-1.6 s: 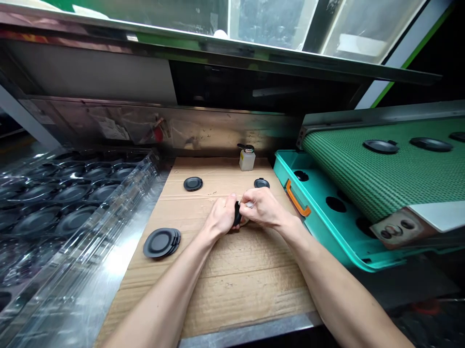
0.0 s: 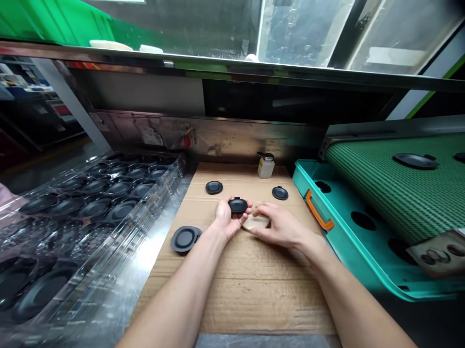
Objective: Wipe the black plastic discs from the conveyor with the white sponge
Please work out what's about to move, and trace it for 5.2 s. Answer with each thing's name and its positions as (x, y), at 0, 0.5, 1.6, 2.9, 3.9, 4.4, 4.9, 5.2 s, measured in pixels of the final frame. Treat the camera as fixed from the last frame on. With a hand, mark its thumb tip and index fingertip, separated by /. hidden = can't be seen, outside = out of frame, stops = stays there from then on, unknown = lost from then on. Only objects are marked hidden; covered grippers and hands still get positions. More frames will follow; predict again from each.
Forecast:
white half-round sponge: (255, 221) (259, 196) hidden (265, 213) stops
white cloth glove: (304, 231) (320, 246) (242, 208) (233, 210) (233, 211) (233, 211) (304, 235) (280, 229)
left hand: (233, 197)/(245, 199) (226, 191)/(239, 188) (235, 194)/(247, 194) stops
right hand: (256, 227)/(255, 218) (259, 202)/(261, 188) (238, 204)/(238, 204) (236, 218)/(229, 211) (236, 215)/(229, 211) (238, 216)/(233, 218) (303, 234)/(296, 230) (277, 225)/(272, 220)

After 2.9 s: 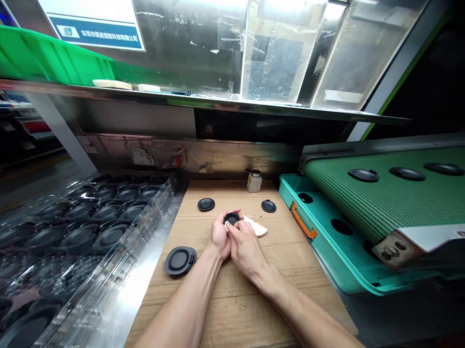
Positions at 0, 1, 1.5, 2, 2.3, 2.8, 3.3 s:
white cloth glove: (228, 226) (228, 227) (228, 227) (294, 245) (272, 241) (227, 225) (226, 223)
right hand: (230, 234)/(223, 227) (231, 231)/(224, 228) (232, 232)/(228, 234) (293, 244)/(287, 241) (269, 237)/(264, 233) (231, 232)/(227, 234) (233, 224)/(228, 225)

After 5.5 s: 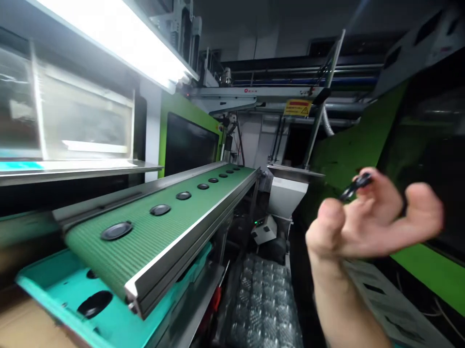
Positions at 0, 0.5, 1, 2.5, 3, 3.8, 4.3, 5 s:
black plastic disc: (117, 230) (117, 230) (117, 230) (49, 259) hidden hidden hidden hidden
right hand: (323, 194)/(401, 177) (317, 175)/(322, 171) unknown

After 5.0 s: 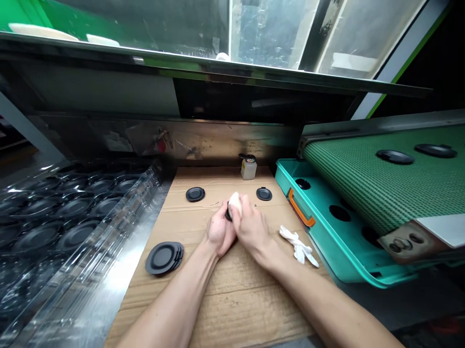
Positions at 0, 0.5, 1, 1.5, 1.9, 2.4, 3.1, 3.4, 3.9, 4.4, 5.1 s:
black plastic disc: (230, 213) (234, 208) (232, 211) (235, 209) (225, 208) (230, 208) (230, 208) (225, 205) (224, 205) (227, 211) (223, 210)
white half-round sponge: (235, 204) (245, 198) (236, 209) (246, 202) (262, 207) (273, 212) (273, 212) (271, 211) (267, 209) (232, 207) (252, 210)
white cloth glove: (299, 246) (299, 246) (299, 246) (299, 246) (299, 246) (290, 248) (227, 206) (261, 222) (283, 248) stops
left hand: (229, 201)/(238, 193) (227, 201)/(236, 193) (229, 200)/(240, 195) (227, 201)/(239, 197) (218, 200)/(229, 193) (223, 203)/(233, 195) (226, 200)/(235, 196) (216, 200)/(226, 194) (215, 200)/(227, 194) (226, 201)/(236, 195) (212, 200)/(236, 200)
right hand: (233, 206)/(237, 199) (240, 207)/(245, 203) (233, 211)/(239, 205) (244, 207)/(247, 201) (269, 202)/(273, 198) (282, 236)/(281, 235) (234, 210)/(234, 214) (255, 210)/(257, 219) (270, 212)/(271, 204) (234, 214)/(234, 205) (255, 211)/(263, 208)

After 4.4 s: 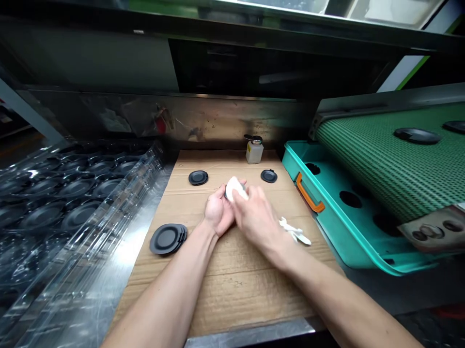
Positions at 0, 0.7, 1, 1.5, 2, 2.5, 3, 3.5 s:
black plastic disc: (230, 194) (226, 193) (226, 194) (235, 203) (244, 213) (246, 215) (247, 220) hidden
white half-round sponge: (235, 189) (256, 194) (256, 195) (254, 194) (254, 194) (254, 194) (254, 194) (254, 186)
white cloth glove: (294, 231) (294, 231) (294, 231) (278, 228) (264, 222) (269, 225) (273, 230) (292, 230)
left hand: (228, 184)/(240, 178) (214, 182)/(239, 183) (215, 184)/(239, 184) (226, 178)/(246, 190) (240, 186)/(254, 216) (243, 189)/(254, 221) (246, 191)/(256, 225) unknown
right hand: (237, 197)/(237, 189) (259, 195)/(268, 192) (262, 197)/(274, 200) (262, 214)/(267, 222) (252, 202)/(251, 210) (254, 206)/(257, 217) (258, 211)/(254, 220) (262, 197)/(263, 194)

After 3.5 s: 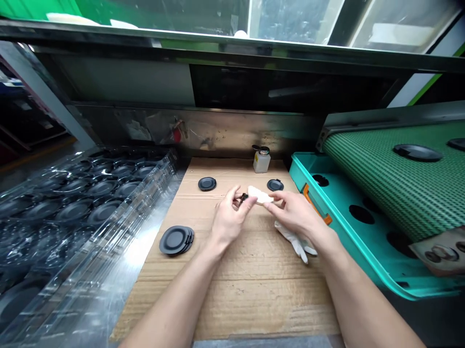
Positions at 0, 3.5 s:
stack of black plastic discs: (176, 240) outside
right hand: (267, 207)/(268, 204) outside

